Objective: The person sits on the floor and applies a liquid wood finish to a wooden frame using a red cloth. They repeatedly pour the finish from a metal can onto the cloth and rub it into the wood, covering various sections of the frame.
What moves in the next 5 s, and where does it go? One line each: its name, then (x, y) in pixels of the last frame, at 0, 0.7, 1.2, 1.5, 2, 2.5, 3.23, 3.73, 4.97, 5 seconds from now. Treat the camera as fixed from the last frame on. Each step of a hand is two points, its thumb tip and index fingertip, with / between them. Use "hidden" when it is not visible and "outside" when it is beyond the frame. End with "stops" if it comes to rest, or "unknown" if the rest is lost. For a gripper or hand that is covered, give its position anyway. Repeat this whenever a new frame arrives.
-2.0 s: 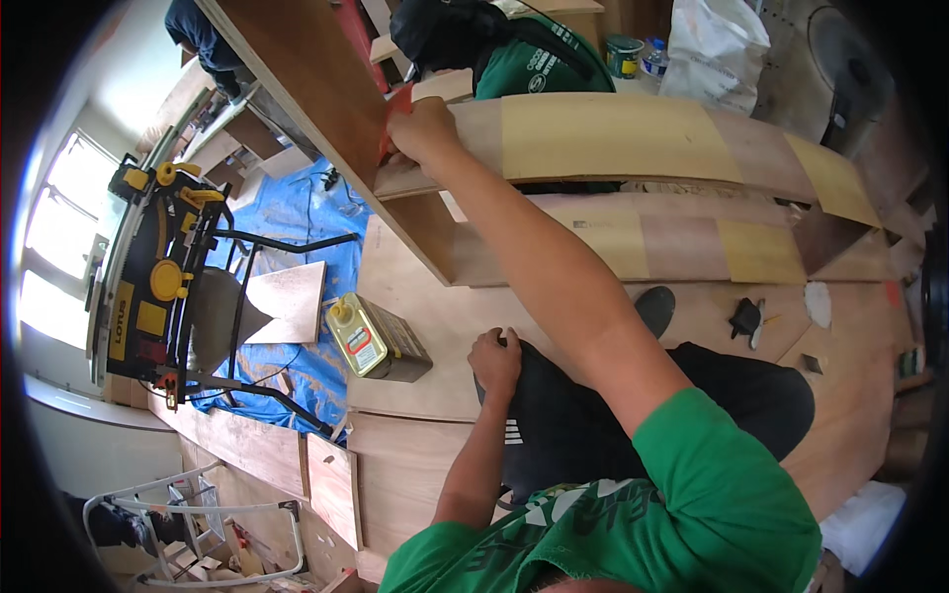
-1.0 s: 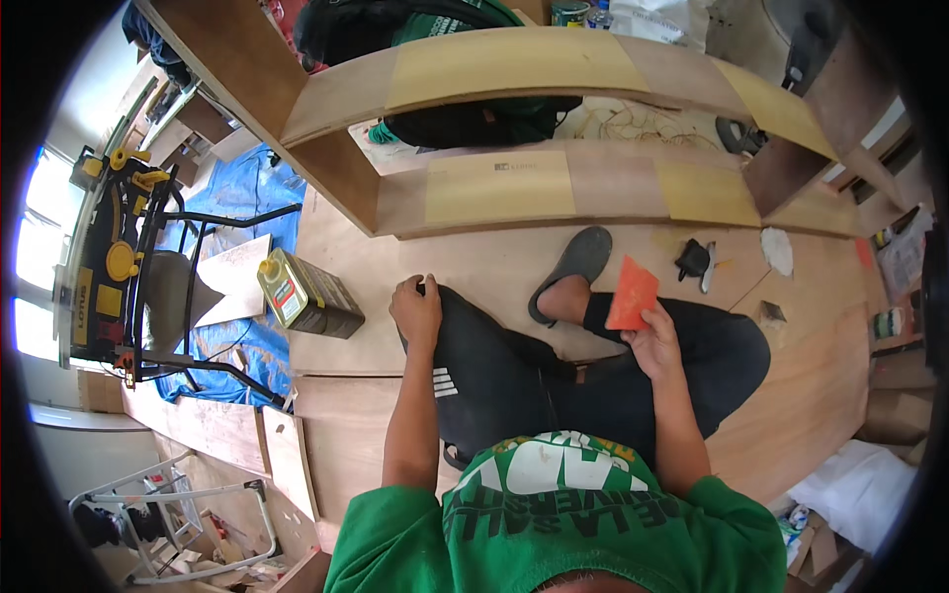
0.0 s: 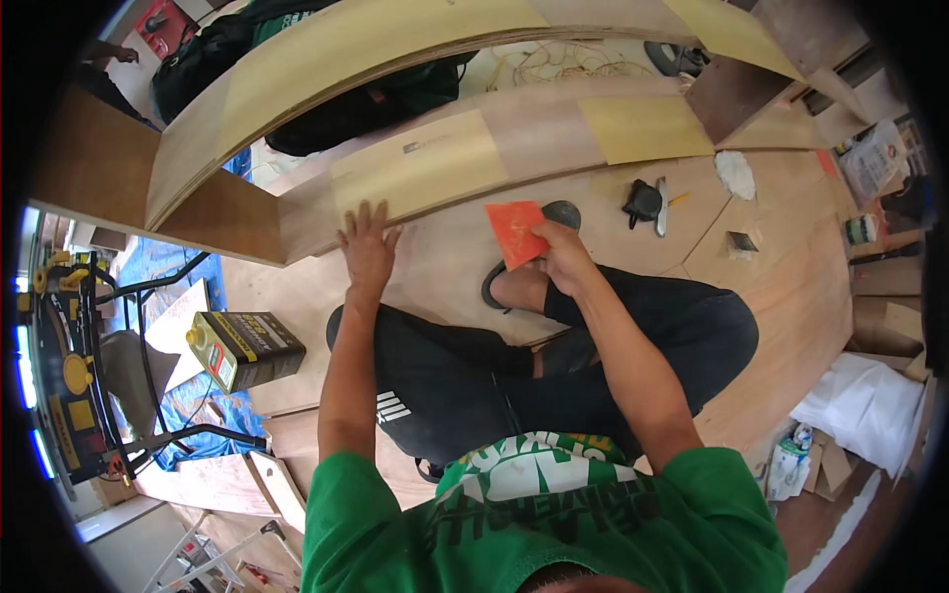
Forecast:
orange-red plastic spreader: (517, 233) (504, 250) (499, 243) (493, 242) (487, 243) (487, 243) (482, 245) (493, 248) (483, 236) (482, 235)
black and gold metal adhesive can: (246, 350) (246, 350) (246, 350) (246, 350) (246, 350) (246, 350) (233, 367) (311, 238) (301, 169) (299, 169)
left hand: (399, 233)/(384, 203) (406, 230)/(402, 208) (409, 238)/(400, 205) (380, 243)/(360, 223) (280, 401)/(281, 440) (240, 375)/(239, 421) (234, 348)/(208, 366) (323, 268)/(288, 195) (324, 177)/(361, 127) (320, 179)/(357, 128)
right hand: (536, 228)/(525, 228) (520, 238)/(507, 239) (515, 233)/(501, 236) (510, 233)/(497, 235) (500, 238)/(487, 242) (501, 239)/(490, 239) (491, 241)/(486, 239) (507, 237)/(495, 239) stops

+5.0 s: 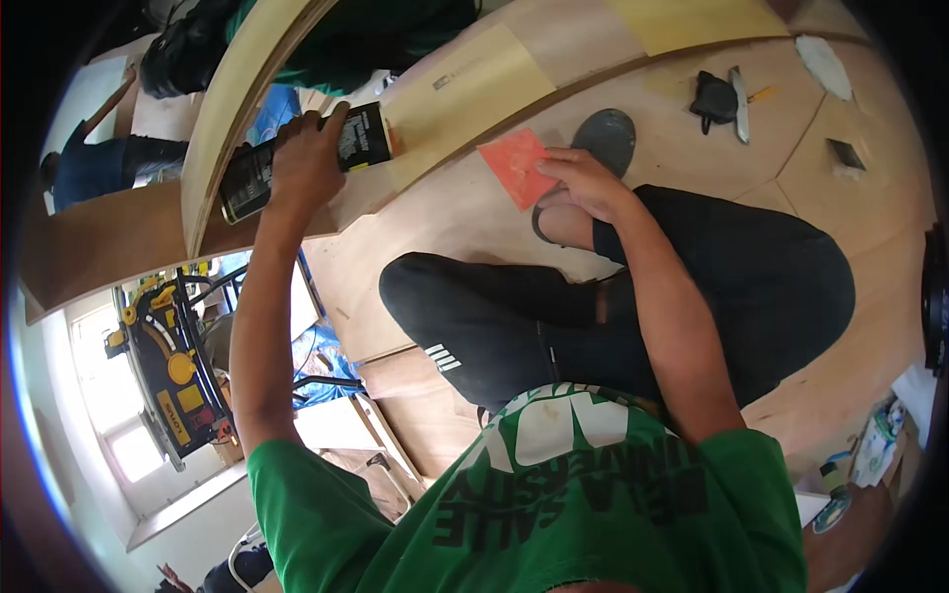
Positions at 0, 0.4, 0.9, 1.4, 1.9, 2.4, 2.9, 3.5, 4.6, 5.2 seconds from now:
orange-red plastic spreader: (517, 166) (525, 172) (522, 176) (508, 178) (524, 174) (522, 180) (508, 178) (524, 178) (521, 181) (478, 157)
black and gold metal adhesive can: (304, 160) (303, 157) (302, 156) (322, 145) (317, 139) (306, 146) (320, 139) (308, 140) (311, 143) (301, 147)
left hand: (326, 161)/(342, 103) (321, 158)/(340, 99) (322, 163)/(340, 100) (315, 154)/(329, 96) (319, 147)/(339, 85) (329, 157)/(339, 88) (319, 150)/(331, 88) (328, 150)/(337, 83) (327, 165)/(344, 87) (329, 161)/(332, 86)
right hand: (540, 164)/(528, 164) (540, 163)/(529, 164) (531, 169)/(521, 168) (511, 175)/(511, 174) (525, 170)/(522, 168) (528, 173)/(523, 174) (511, 175)/(510, 174) (529, 163)/(524, 169) (524, 163)/(519, 171) (490, 149)/(485, 150)

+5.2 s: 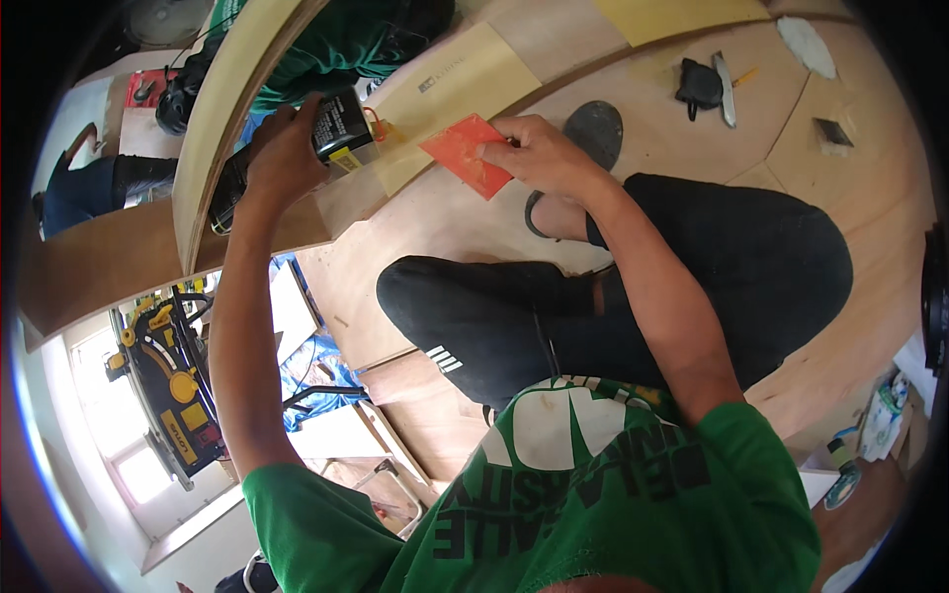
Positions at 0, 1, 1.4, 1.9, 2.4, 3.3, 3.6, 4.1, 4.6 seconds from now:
orange-red plastic spreader: (469, 154) (419, 98) (416, 101) (404, 104) (416, 106) (410, 109) (423, 116) (421, 145) (438, 103)
black and gold metal adhesive can: (292, 156) (287, 179) (306, 183) (326, 192) (319, 232) (326, 327) stops
yellow veneer sheet with printed logo: (448, 101) (448, 101) (448, 101) (448, 101) (448, 101) (448, 101) (448, 101) (449, 124) (461, 122)
left hand: (321, 167)/(320, 93) (315, 179)/(294, 116) (330, 184)/(296, 123) (342, 197)/(291, 150) (323, 263)/(270, 242) (401, 330)/(383, 359) (416, 268)/(391, 266) (410, 183)/(425, 178) (429, 190)/(443, 179)
right hand: (481, 146)/(476, 147) (436, 101)/(433, 100) (436, 104)/(432, 105) (436, 115)/(416, 104) (439, 112)/(418, 110) (428, 106)/(420, 104) (432, 108)/(429, 106) (437, 142)/(430, 139) (450, 100)/(449, 93)

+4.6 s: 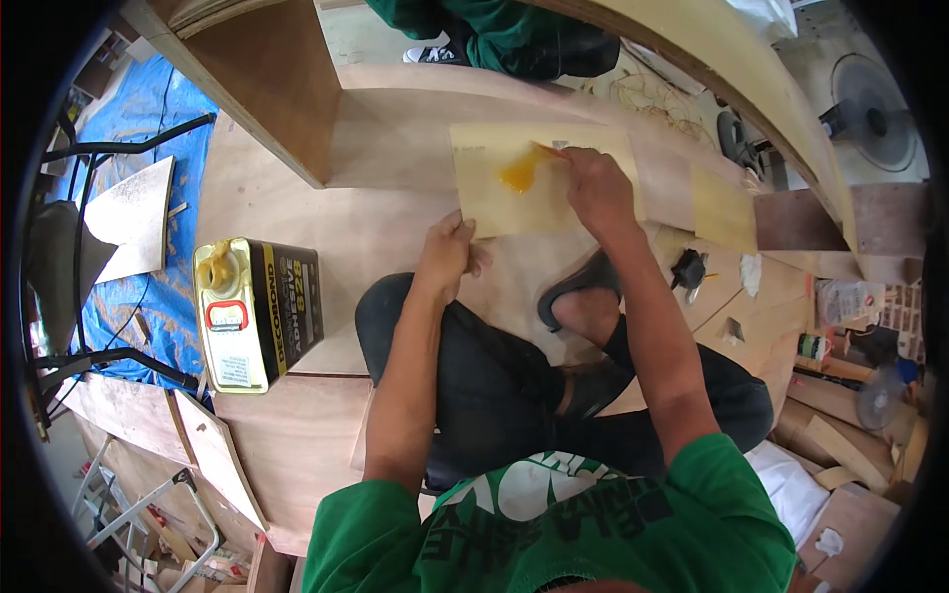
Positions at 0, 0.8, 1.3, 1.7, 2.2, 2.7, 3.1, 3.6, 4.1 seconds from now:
orange-red plastic spreader: (553, 151) (518, 154) (566, 147) (497, 173) (506, 179) (505, 159) (518, 182) (533, 158) (482, 207)
yellow veneer sheet with printed logo: (544, 179) (561, 170) (563, 170) (561, 167) (558, 162) stops
left hand: (471, 215)/(482, 212) (500, 218)/(503, 209) (502, 218)/(504, 198) (501, 217)/(501, 194) (479, 202)/(486, 198) (477, 211)/(482, 205) (473, 207)/(477, 202) (444, 198)/(460, 197) (412, 195)/(447, 190)
right hand: (573, 163)/(569, 153) (539, 172)/(526, 154) (567, 156)/(569, 156) (512, 182)/(508, 177) (532, 189)/(523, 176) (529, 180)/(523, 168) (537, 201)/(527, 187) (549, 177)/(543, 167) (509, 225)/(494, 213)

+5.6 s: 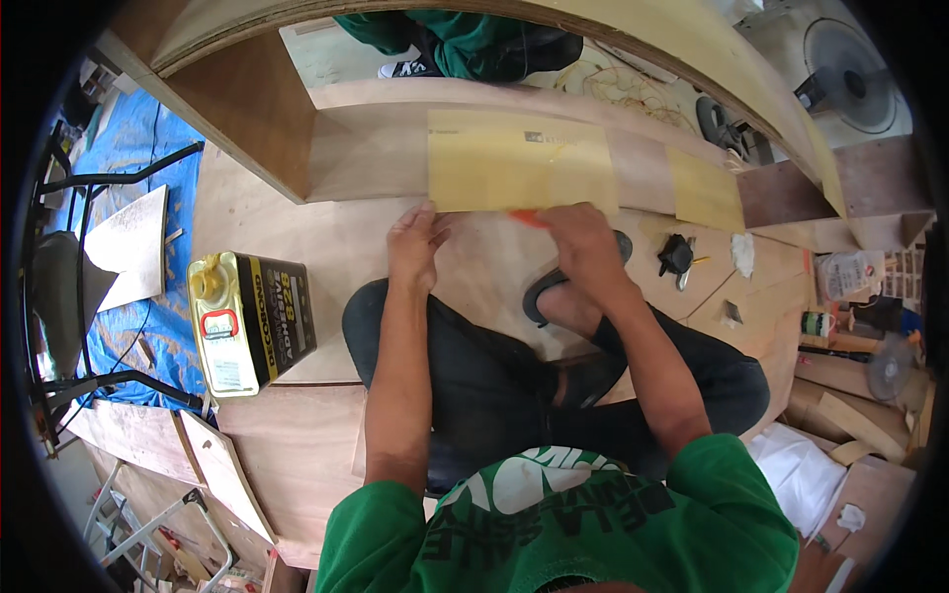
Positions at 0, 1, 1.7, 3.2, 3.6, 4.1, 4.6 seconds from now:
orange-red plastic spreader: (529, 218) (527, 172) (552, 174) (545, 202) (531, 202) (516, 235) (533, 187)
yellow veneer sheet with printed logo: (520, 162) (507, 163) (500, 159) (475, 161) stops
left hand: (426, 200)/(436, 200) (470, 206)/(479, 206) (449, 198)/(459, 196) (398, 207)/(402, 202) (366, 364)/(369, 349) (452, 213)/(475, 213) (461, 207)/(478, 205)
right hand: (558, 223)/(546, 210) (549, 186)/(535, 172) (568, 182)/(561, 172) (554, 215)/(548, 197) (546, 217)/(536, 196) (537, 256)/(525, 235) (550, 210)/(541, 191)

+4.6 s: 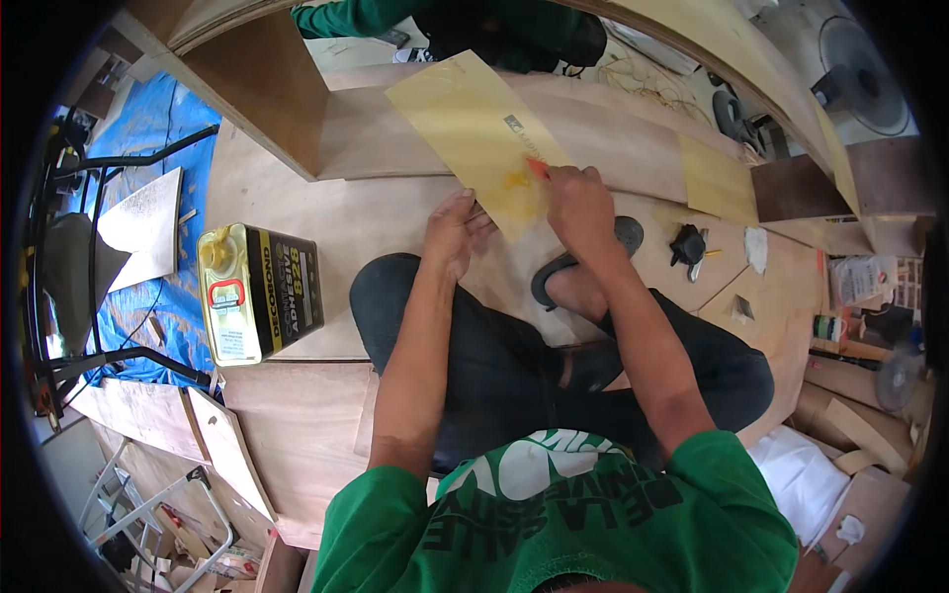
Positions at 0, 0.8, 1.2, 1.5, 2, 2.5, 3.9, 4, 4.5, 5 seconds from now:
orange-red plastic spreader: (540, 169) (521, 242) (546, 192) (558, 217) (516, 185) (510, 215) (511, 186) (506, 194) (521, 173) (487, 250)
left hand: (468, 190)/(485, 188) (465, 192)/(478, 192) (455, 188)/(471, 188) (442, 189)/(457, 185) (453, 243)/(476, 238) (465, 238)/(481, 221) (418, 205)/(428, 192) (422, 205)/(430, 191) (428, 201)/(436, 189) (431, 201)/(435, 190)
right hand: (556, 192)/(547, 174) (546, 265)/(522, 245) (565, 223)/(553, 197) (573, 240)/(560, 214) (539, 197)/(525, 183) (537, 229)/(521, 213) (532, 208)/(522, 184) (525, 220)/(509, 197) (546, 194)/(530, 175) (518, 267)/(499, 249)

